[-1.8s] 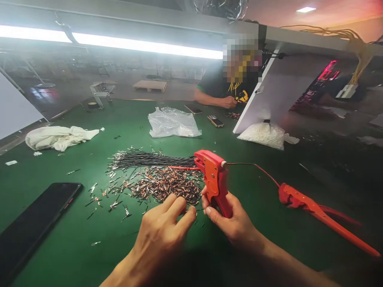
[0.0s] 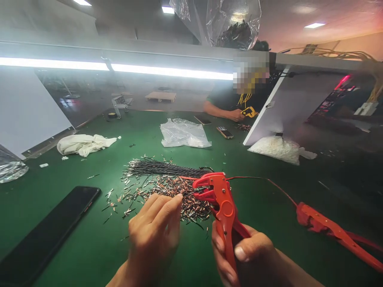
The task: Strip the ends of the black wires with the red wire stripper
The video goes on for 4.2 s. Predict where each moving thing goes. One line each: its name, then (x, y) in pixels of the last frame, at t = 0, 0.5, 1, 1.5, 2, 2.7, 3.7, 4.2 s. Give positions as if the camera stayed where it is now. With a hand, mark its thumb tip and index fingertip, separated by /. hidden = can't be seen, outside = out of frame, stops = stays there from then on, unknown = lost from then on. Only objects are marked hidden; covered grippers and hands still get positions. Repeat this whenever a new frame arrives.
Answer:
red wire stripper: (225, 207) (226, 209) (222, 210) (223, 198) (224, 200) (226, 213) (218, 209) (218, 199)
thin black wire: (162, 214) (160, 220) (175, 237) hidden hidden (172, 227) (168, 238) (156, 224)
left hand: (177, 204)/(185, 202) (180, 205)/(183, 202) (195, 223)/(199, 218) (207, 241)/(208, 214) (188, 214)/(194, 214) (189, 217)/(200, 216) (193, 217)/(199, 221) (185, 211)/(192, 213)
right hand: (240, 253)/(222, 247) (240, 254)/(221, 247) (243, 266)/(217, 245) (234, 257)/(212, 236) (244, 263)/(211, 223) (246, 246)/(225, 259) (225, 209)/(219, 248) (220, 211)/(212, 221)

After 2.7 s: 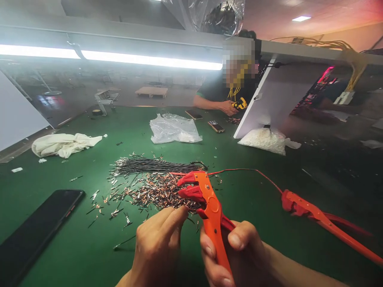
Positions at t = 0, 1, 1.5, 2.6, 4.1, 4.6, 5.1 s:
red wire stripper: (212, 207) (207, 203) (207, 193) (224, 189) (212, 212) (213, 208) (213, 205)
thin black wire: (159, 226) (155, 237) (142, 224) (178, 204) (131, 181) (121, 186) (126, 208)
left hand: (176, 214)/(187, 212) (181, 214)/(187, 217) (173, 208)/(180, 209) (195, 208)/(200, 207) (164, 183)/(164, 192) (165, 188)/(164, 196) (164, 196)/(164, 189)
right hand: (232, 237)/(211, 252) (214, 202)/(207, 241) (208, 205)/(201, 215) (226, 225)/(207, 219) (211, 260)/(199, 251) (211, 249)/(205, 247) (212, 232)/(213, 243)

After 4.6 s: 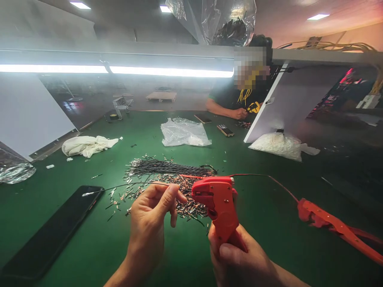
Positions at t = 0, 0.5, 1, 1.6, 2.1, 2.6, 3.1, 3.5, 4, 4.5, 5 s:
red wire stripper: (224, 210) (224, 207) (221, 208) (221, 210) (221, 210) (221, 210) (223, 206) (221, 212) (219, 215) (220, 217) (222, 215)
thin black wire: (141, 183) (146, 203) (153, 201) (158, 203) (158, 207) (159, 209) (156, 212) (152, 208) (155, 208) (155, 212) (158, 211)
left hand: (179, 187)/(178, 195) (178, 195)/(178, 188) (175, 195)/(180, 198) (178, 199)/(182, 205) (175, 196)/(181, 202) (176, 199)/(182, 202) (174, 199)/(177, 205) (172, 199)/(175, 208) (176, 201)/(180, 212) (170, 206)/(174, 218) (176, 203)/(178, 214)
right hand: (223, 249)/(216, 248) (224, 232)/(224, 244) (222, 238)/(215, 250) (221, 241)/(217, 247) (222, 245)/(222, 256) (225, 242)/(218, 258) (230, 231)/(213, 244) (229, 247)/(211, 251) (228, 259)/(214, 267) (224, 261)/(224, 283) (224, 256)/(228, 265)

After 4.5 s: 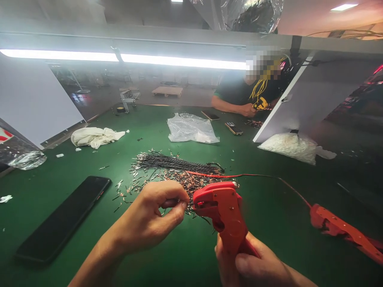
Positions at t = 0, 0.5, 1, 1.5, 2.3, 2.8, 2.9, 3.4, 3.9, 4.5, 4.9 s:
red wire stripper: (229, 217) (231, 215) (253, 188) (239, 189) (223, 190) (251, 177) (247, 179) (243, 187) (231, 204) (230, 209) (233, 212)
thin black wire: (164, 208) (167, 207) (167, 207) (189, 218) (183, 224) (187, 208) (186, 207) (170, 213) (179, 210) (175, 221) (177, 221)
left hand: (180, 203)/(184, 216) (185, 200)/(187, 211) (182, 195)/(185, 202) (215, 219)/(211, 232) (212, 227)/(212, 245) (203, 213)/(210, 217) (203, 211)/(210, 215) (192, 201)/(198, 201) (197, 207)/(209, 205) (196, 209)/(204, 209) (195, 213)/(209, 206)
right hand: (236, 263)/(232, 285) (234, 257)/(235, 267) (246, 221)/(231, 215) (226, 220)/(227, 213) (236, 211)/(232, 201) (230, 197)/(233, 194) (231, 204)/(227, 199) (235, 220)/(226, 209) (254, 255)/(231, 247) (256, 262)/(231, 261) (255, 261)/(236, 266)

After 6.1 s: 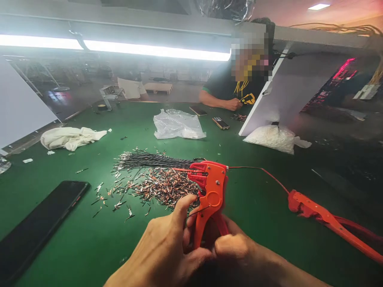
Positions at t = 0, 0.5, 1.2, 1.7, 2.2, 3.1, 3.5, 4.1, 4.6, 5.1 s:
red wire stripper: (211, 198) (211, 200) (210, 198) (206, 198) (208, 202) (212, 210) (213, 211) (213, 214) (213, 212) (219, 211)
thin black wire: (163, 230) hidden hidden hidden hidden (160, 226) (160, 227) (164, 232) (162, 232) (117, 237)
left hand: (201, 247)/(197, 200) (189, 245)/(196, 202) (196, 235)/(197, 205) (186, 239)/(194, 207) (176, 207)/(180, 209) (185, 214)/(194, 210) (186, 213)/(194, 215) (187, 218)/(197, 217) (182, 212)/(188, 217) (174, 202)/(178, 198)
right hand: (218, 260)/(191, 230) (216, 265)/(189, 228) (213, 259)/(190, 234) (206, 261)/(184, 237) unknown

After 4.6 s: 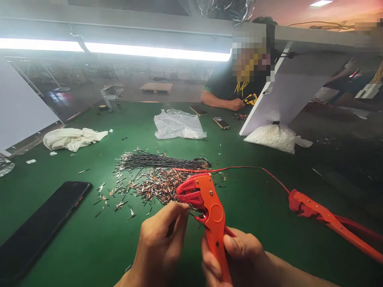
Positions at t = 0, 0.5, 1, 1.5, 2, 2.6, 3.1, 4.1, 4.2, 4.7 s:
red wire stripper: (214, 213) (220, 212) (214, 200) (212, 201) (210, 198) (219, 189) (229, 186) (213, 217) stops
thin black wire: (163, 233) (120, 238) (125, 248) (132, 244) (142, 233) (163, 213) (182, 204) (152, 190) (154, 188) (155, 184)
left hand: (183, 213)/(189, 217) (175, 203)/(179, 199) (189, 221)/(191, 211) (191, 220)/(195, 211) (188, 213)/(192, 205) (195, 217)/(204, 219) (207, 229)/(210, 227) (166, 184)/(172, 186) (168, 184)/(173, 187) (171, 185)/(177, 191)
right hand: (225, 237)/(214, 271) (213, 248)/(197, 230) (210, 239)/(200, 239) (203, 233)/(203, 251) (207, 215)/(202, 232) (205, 216)/(206, 211) (214, 214)/(211, 208) (206, 274)/(196, 256) (206, 276)/(196, 256) (202, 273)/(197, 256)

